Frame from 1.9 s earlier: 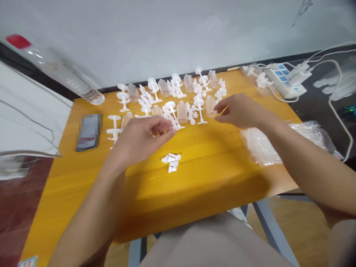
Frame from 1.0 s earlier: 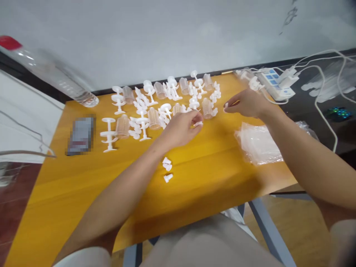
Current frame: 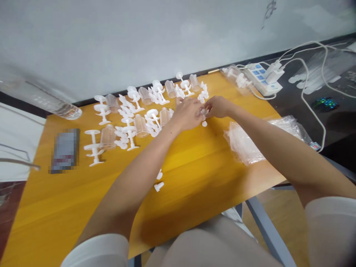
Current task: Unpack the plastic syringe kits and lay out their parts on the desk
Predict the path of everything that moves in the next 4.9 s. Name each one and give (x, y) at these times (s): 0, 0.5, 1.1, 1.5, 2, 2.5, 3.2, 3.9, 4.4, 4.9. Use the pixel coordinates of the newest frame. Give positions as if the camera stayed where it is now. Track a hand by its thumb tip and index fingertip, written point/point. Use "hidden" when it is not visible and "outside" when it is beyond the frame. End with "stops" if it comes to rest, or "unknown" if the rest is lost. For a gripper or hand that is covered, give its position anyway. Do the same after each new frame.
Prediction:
small white nozzle: (159, 186) (159, 186) (159, 186) (159, 186) (159, 186) (159, 186) (185, 188) hidden hidden hidden
small white nozzle: (156, 170) (156, 170) (156, 170) (151, 173) (152, 171) (216, 104) (211, 124) hidden hidden hidden
small white nozzle: (160, 176) (160, 176) (160, 176) (159, 175) (167, 167) (188, 142) (213, 113) hidden hidden hidden
left hand: (201, 116)/(204, 113) (162, 142)/(167, 137) (152, 178)/(154, 165) (151, 175)/(156, 173) (150, 175)/(157, 172) (214, 107)/(214, 106) (188, 194)/(188, 187) (211, 115)/(215, 113) (203, 109)/(201, 110) (180, 139)/(178, 143)
right hand: (207, 116)/(204, 112) (206, 115)/(203, 105) (169, 182)/(171, 172) (156, 180)/(160, 176) (168, 169)/(164, 170) unknown

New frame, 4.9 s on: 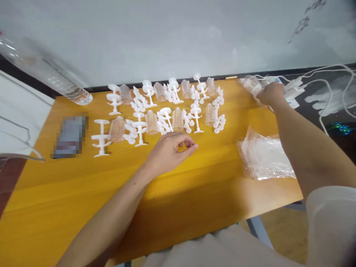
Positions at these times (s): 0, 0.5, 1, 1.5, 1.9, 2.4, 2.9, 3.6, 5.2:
clear plastic kit bag with nozzles: (253, 87) (222, 129) (181, 177) (164, 171) (167, 181) (164, 177) (155, 178) (142, 206) (155, 208)
clear syringe with white plunger: (252, 85) (221, 127) (184, 173) (191, 170) (179, 178) (177, 180) (168, 191) (159, 204) hidden
left hand: (196, 146)/(192, 149) (193, 161)/(181, 123) (173, 190)/(172, 186) (117, 189)/(122, 176) (163, 190)/(164, 184) (143, 183)/(132, 191) (111, 181)/(97, 200) (114, 175)/(81, 206) unknown
right hand: (259, 95)/(264, 94) (248, 126)/(242, 120) (203, 167)/(214, 142) (193, 177)/(188, 155) (183, 177)/(179, 153) (165, 192)/(188, 142) (161, 203)/(185, 145) (155, 239)/(164, 157) (162, 224)/(165, 162)

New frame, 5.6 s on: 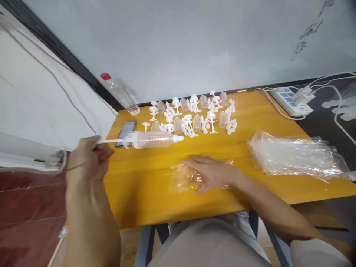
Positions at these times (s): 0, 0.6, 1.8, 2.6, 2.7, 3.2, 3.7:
clear syringe with white plunger: (147, 139) (199, 133) (192, 141) (188, 143) (189, 141) (189, 139) (197, 129)
white syringe tip nozzle: (180, 139) hidden (204, 130) (236, 116) (251, 101) (255, 105) (245, 101)
left hand: (103, 133)/(89, 146) (183, 134)/(183, 139) (185, 142)/(184, 140) (180, 139)/(181, 140) (181, 140)/(182, 139) (182, 138)/(182, 137) (195, 139)/(190, 130)
right hand: (198, 193)/(184, 163) (212, 124)/(217, 139) (204, 136)/(205, 137) (232, 119)/(234, 113) (250, 101)/(257, 107) (254, 105)/(260, 106) (204, 128)/(204, 134)

